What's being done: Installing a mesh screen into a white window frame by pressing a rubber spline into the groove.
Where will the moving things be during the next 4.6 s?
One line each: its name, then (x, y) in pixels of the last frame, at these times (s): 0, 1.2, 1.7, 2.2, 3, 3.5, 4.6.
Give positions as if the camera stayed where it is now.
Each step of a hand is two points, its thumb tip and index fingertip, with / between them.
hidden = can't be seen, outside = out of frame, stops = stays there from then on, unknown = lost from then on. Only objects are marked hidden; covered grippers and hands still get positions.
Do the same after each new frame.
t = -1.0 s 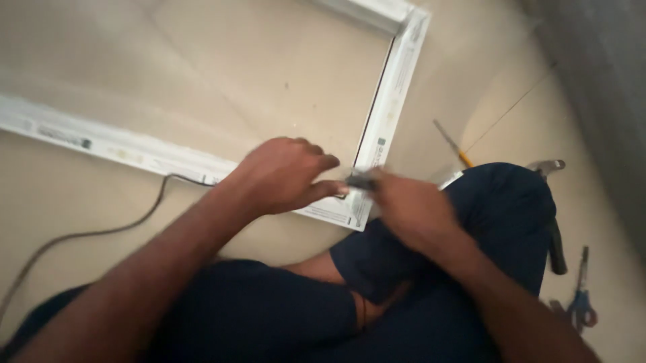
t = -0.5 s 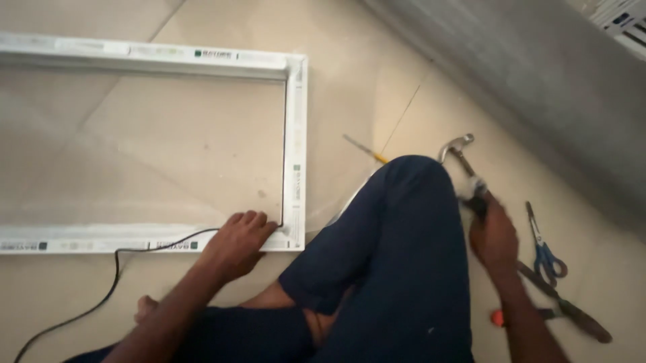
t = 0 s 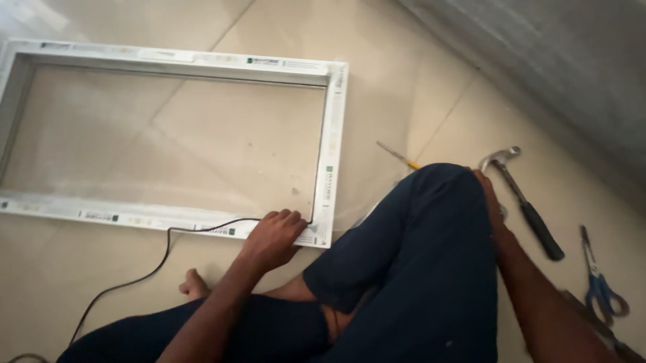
yellow screwdriver with green handle: (412, 164) (355, 208) (351, 206) (351, 203) (350, 201) (344, 202) (338, 203)
left hand: (293, 245)/(302, 226) (340, 190)/(336, 202) (327, 182)/(329, 197) (324, 180)/(330, 195) (320, 177)/(327, 194) (315, 176)/(323, 194) (321, 181)/(319, 194)
right hand: (482, 202)/(484, 188) (354, 223)/(348, 209) (352, 217)/(340, 203) (349, 213)/(339, 201) (347, 205)/(338, 196) (339, 212)/(324, 199) (320, 206)/(307, 199)

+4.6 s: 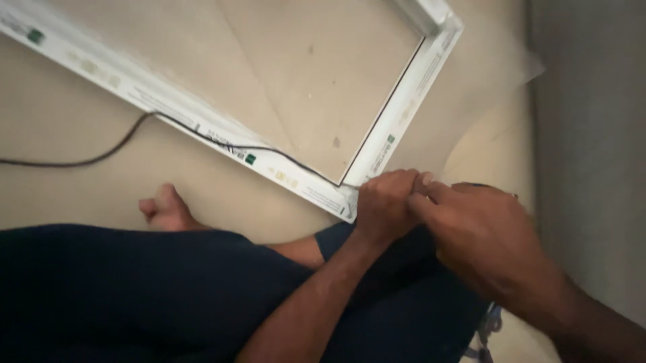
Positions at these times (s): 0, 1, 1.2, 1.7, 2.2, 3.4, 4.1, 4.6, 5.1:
yellow screwdriver with green handle: (398, 197) (394, 196) (392, 194) (396, 195) (407, 201) (399, 195) (441, 203) (497, 293) hidden
left hand: (435, 182)/(415, 190) (429, 179)/(415, 191) (425, 173)/(412, 186) (431, 179)/(414, 191) (438, 184)/(419, 195) (436, 177)/(416, 192) (437, 197)/(439, 165) (322, 216)/(345, 191) (336, 214)/(351, 191)
right hand: (443, 220)/(424, 200) (436, 237)/(415, 210) (433, 235)/(421, 219) (432, 227)/(419, 208) (440, 234)/(417, 206) (441, 231)/(420, 205) (470, 224)/(455, 210) (497, 315)/(504, 305) (475, 261)/(467, 250)

